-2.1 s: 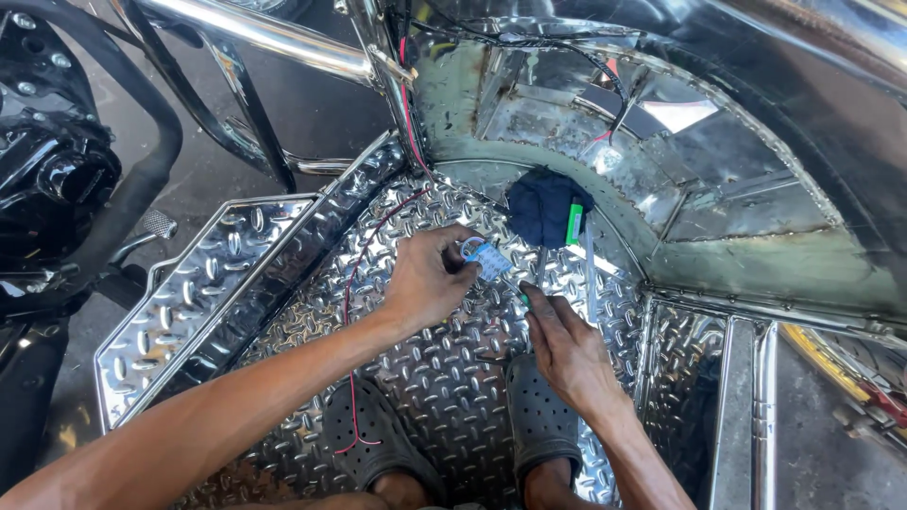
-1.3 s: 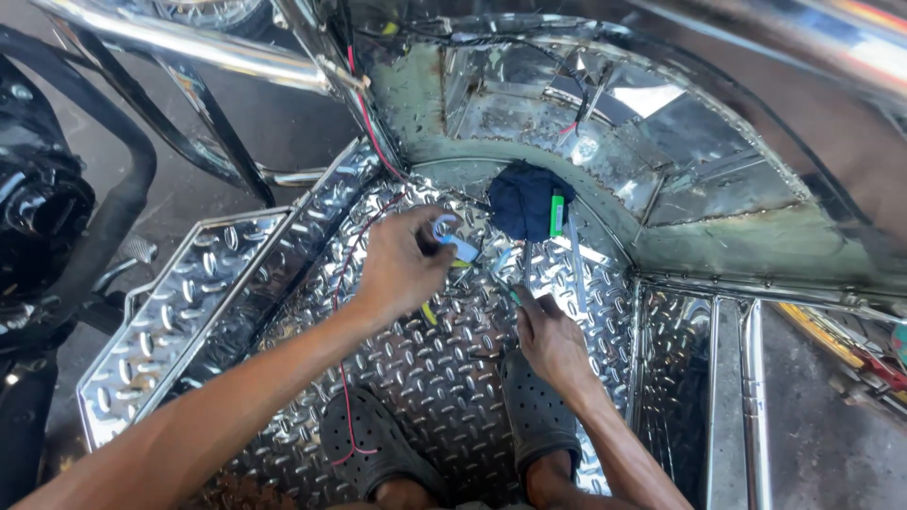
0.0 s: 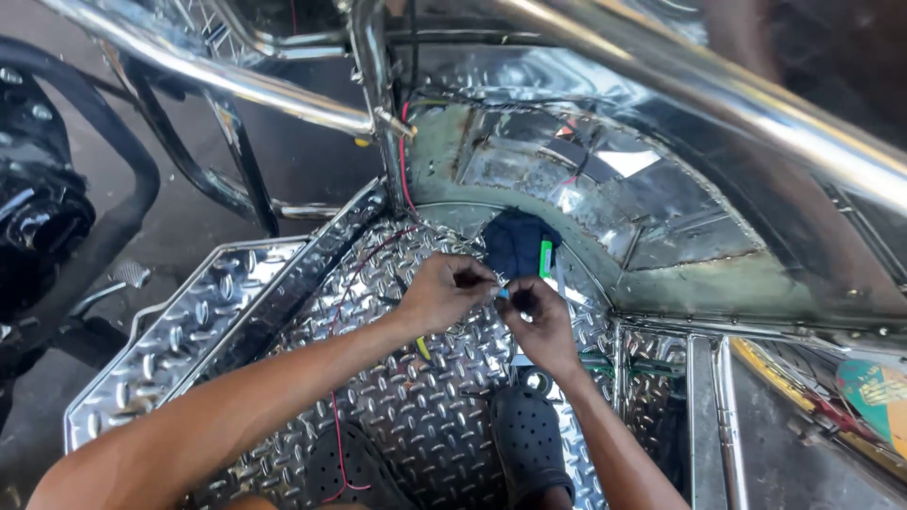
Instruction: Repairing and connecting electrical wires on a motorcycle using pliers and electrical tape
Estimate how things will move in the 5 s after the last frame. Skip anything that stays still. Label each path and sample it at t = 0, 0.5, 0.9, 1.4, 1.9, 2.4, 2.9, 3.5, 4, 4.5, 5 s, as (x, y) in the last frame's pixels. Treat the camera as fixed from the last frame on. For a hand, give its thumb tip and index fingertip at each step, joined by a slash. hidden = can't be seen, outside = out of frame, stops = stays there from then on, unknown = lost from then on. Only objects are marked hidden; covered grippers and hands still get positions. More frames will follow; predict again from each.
blue LED module with yellow-green stripe: (502, 293) (533, 305) (565, 293) (584, 255) (602, 242) (626, 242) (632, 226) (560, 238) hidden hidden hidden
black cable with red wire ends: (584, 153) (584, 153) (584, 153) (584, 153) (610, 154) (646, 154) (622, 135) (547, 148) (561, 150) (558, 155) (539, 154)
left hand: (497, 294)/(495, 278) (541, 271)/(541, 269) (569, 261)/(573, 262) (558, 212)/(566, 210) (612, 179)/(603, 189) (614, 190)/(645, 163) (610, 165)/(625, 159) (535, 195)/(543, 181) (552, 193)/(550, 183) (529, 185)/(536, 210) (527, 189)/(522, 209)
right hand: (500, 305)/(508, 293) (552, 279)/(556, 279) (573, 273)/(576, 274) (599, 233)/(607, 236) (624, 218)/(625, 216) (639, 196)/(640, 193) (614, 175)/(632, 169) (531, 197)/(546, 184) (541, 205)/(552, 191) (539, 207)/(553, 195) (547, 212)/(574, 174)

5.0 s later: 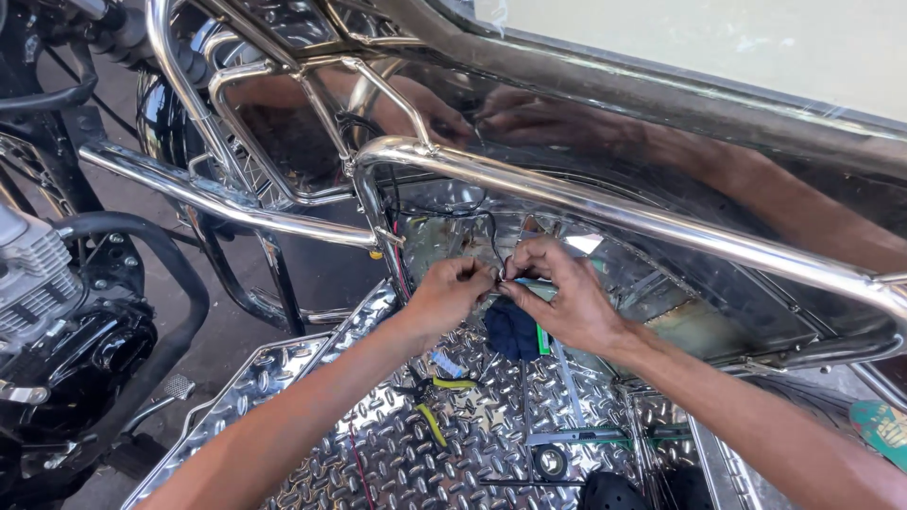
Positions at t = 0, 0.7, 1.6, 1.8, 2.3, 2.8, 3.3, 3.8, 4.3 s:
black cable with red wire ends: (495, 245) (516, 244) (518, 244) (515, 242) (513, 242) (515, 242) (515, 242) (516, 242) (522, 239)
left hand: (491, 272)/(489, 288) (498, 279)/(497, 283) (501, 281)/(501, 288) (492, 272)/(497, 288) (499, 270)/(497, 290) (500, 280)/(501, 285) (495, 291)/(500, 274) (502, 295)/(504, 281) (492, 270)/(497, 284)
right hand: (505, 286)/(518, 255) (515, 280)/(534, 244) (517, 282)/(536, 246) (516, 280)/(535, 245) (514, 279)/(532, 245) (515, 279)/(532, 244) (515, 280)/(532, 247) (519, 280)/(534, 249) (520, 274)/(537, 245)

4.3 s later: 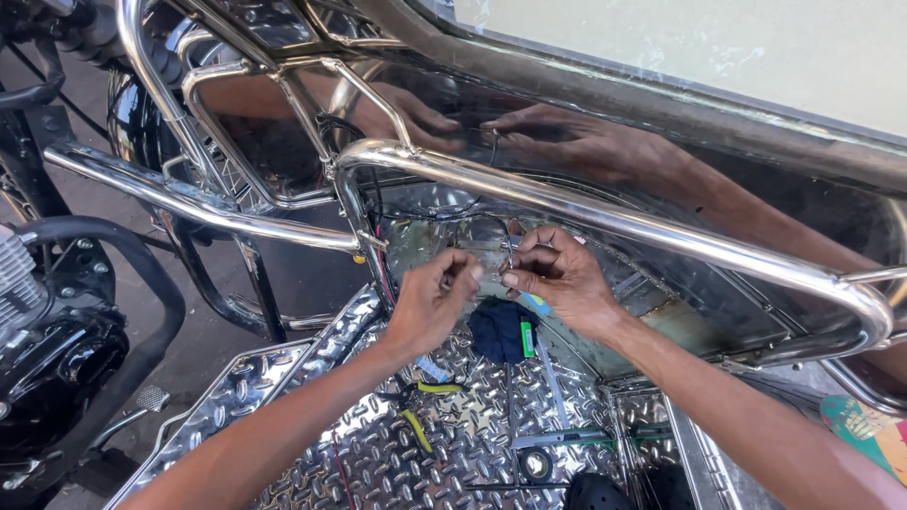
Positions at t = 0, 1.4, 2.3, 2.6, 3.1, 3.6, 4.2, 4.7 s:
blue LED module with yellow-green stripe: (534, 302) (516, 344) (474, 336) hidden hidden hidden hidden hidden
black cable with red wire ends: (507, 242) (495, 265) (491, 256) (499, 252) (500, 252) (496, 252) (495, 256) (494, 262)
left hand: (478, 274)/(483, 288) (511, 310)/(510, 308) (497, 305)/(492, 302) (486, 299)/(490, 288) (483, 295)/(492, 286) (488, 307)/(489, 306) (491, 307)/(483, 299) (498, 315)/(497, 314)
right hand: (506, 277)/(523, 248) (508, 323)/(522, 305) (493, 292)/(490, 286) (496, 280)/(495, 285) (500, 275)/(500, 280) (498, 279)/(496, 282) (498, 278)/(497, 284) (498, 290)/(500, 291)

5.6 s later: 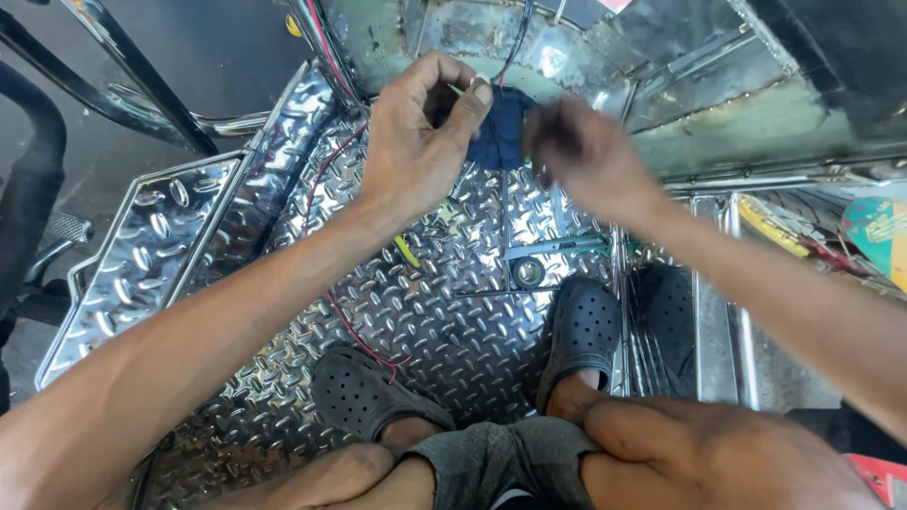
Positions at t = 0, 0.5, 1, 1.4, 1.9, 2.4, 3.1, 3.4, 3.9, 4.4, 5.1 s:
roll of black electrical tape: (529, 272) (539, 267) (487, 141) (498, 117) (583, 89) (509, 167) (518, 148) (516, 148) (487, 145) (484, 145) (474, 129)
black cable with red wire ends: (519, 40) (498, 2) (474, 12) (484, 5) outside (482, 10) (493, 6) (489, 6) (471, 10) (460, 19) (455, 18)
left hand: (483, 90)/(482, 104) (433, 86)/(471, 96) (421, 111)/(446, 99) (440, 103)/(451, 106) (431, 98)/(441, 107) (449, 120)/(455, 109) (478, 148)/(483, 138) (470, 146)/(475, 141) (441, 134)/(443, 102) (430, 135)/(423, 123) (425, 148)/(425, 134)
right hand: (539, 156)/(526, 158) (534, 266)/(532, 261) (510, 142)/(501, 140) (476, 109)/(471, 76) (537, 80)/(557, 54) (487, 192)/(510, 158) (493, 167)/(517, 148) (484, 142)/(490, 122) (487, 123)/(485, 123) (464, 125)/(463, 120) (436, 124)/(433, 114)

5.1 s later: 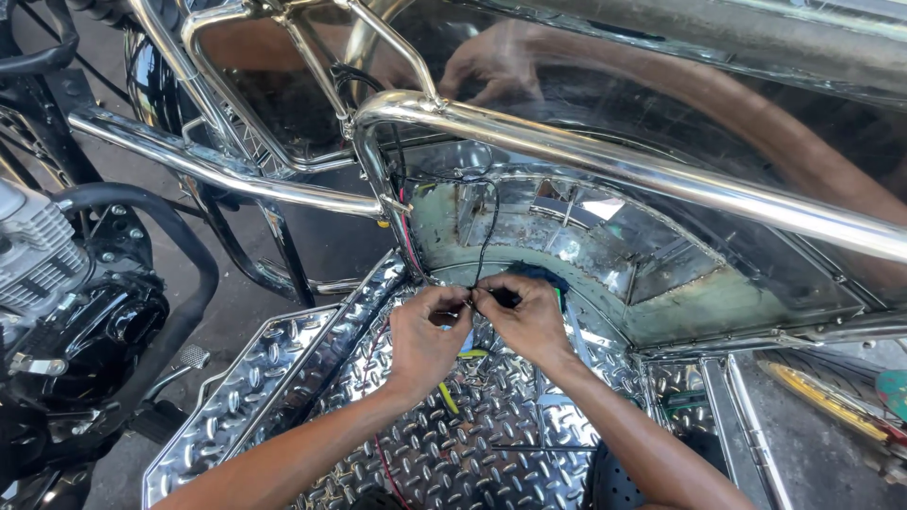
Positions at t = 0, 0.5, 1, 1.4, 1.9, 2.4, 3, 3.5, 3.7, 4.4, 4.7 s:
blue LED module with yellow-green stripe: (466, 340) hidden hidden hidden (406, 322) (413, 316) (415, 315) (421, 310) (423, 309) (430, 302) (439, 304)
roll of black electrical tape: (503, 297) (500, 304) (501, 287) (477, 310) (406, 246) (438, 295) (409, 255) (447, 289) (454, 283) (427, 255) (427, 258)
black cable with red wire ends: (490, 232) (487, 227) (496, 224) (487, 234) (456, 217) (469, 227) (466, 220) (478, 224) (478, 221) (490, 217) (498, 216)
left hand: (468, 309)/(468, 300) (474, 294)/(475, 290) (481, 287)/(480, 290) (458, 306)/(457, 296) (413, 277)/(412, 282) (421, 287)/(426, 290) (427, 282)/(422, 287) (421, 285)/(429, 294) (422, 284)/(426, 292) (445, 252)/(432, 237) (456, 263)/(418, 235)
right hand: (476, 294)/(475, 287) (486, 297)/(477, 286) (483, 282)/(477, 268) (455, 291)/(454, 296) (428, 272)/(416, 240) (433, 294)/(426, 263) (435, 265)/(442, 265) (439, 291)/(446, 242) (437, 290)/(436, 267) (453, 266)/(463, 270) (466, 253)/(486, 264)

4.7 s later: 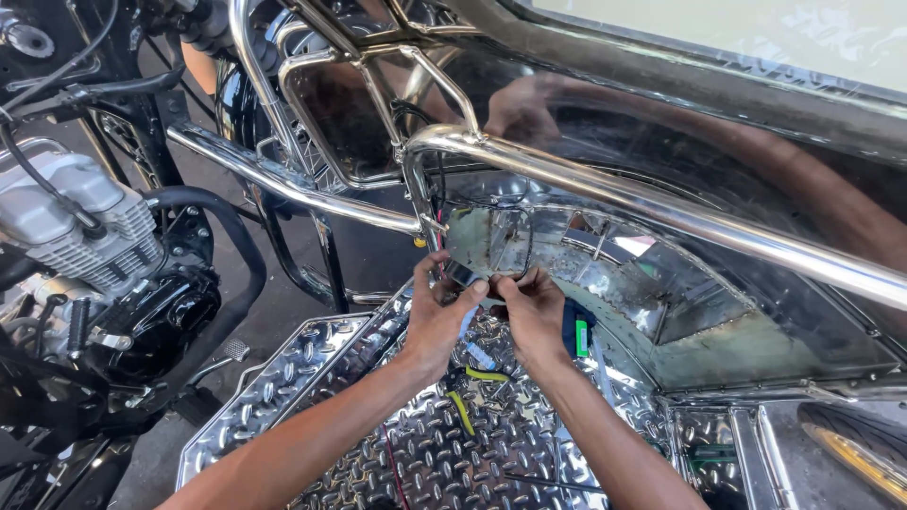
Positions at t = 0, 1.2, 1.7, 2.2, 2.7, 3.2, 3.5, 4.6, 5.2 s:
blue LED module with yellow-green stripe: (466, 322) hidden (526, 352) (518, 342) (510, 333) (552, 341) (578, 339) (606, 321) (606, 327)
roll of black electrical tape: (459, 275) (565, 313) (585, 320) (591, 374) (595, 408) (595, 429) stops
black cable with red wire ends: (530, 244) (548, 254) (561, 253) (540, 240) (544, 256) (557, 250) (573, 261) (602, 245) (600, 249)
left hand: (485, 283)/(453, 255) (529, 301)/(529, 301) (552, 301)/(552, 303) (569, 283)/(569, 282) (533, 309)/(530, 309) (560, 303)/(554, 304) (565, 305)/(568, 279) (579, 288)/(579, 280) (579, 293)/(582, 283)
right hand: (497, 276)/(515, 288) (541, 299)/(538, 294) (564, 307)/(553, 298) (526, 422)/(527, 421) (579, 413)/(580, 394) (561, 338)/(571, 306) (575, 323)/(591, 300) (602, 281)/(606, 275) (598, 289)/(599, 289)

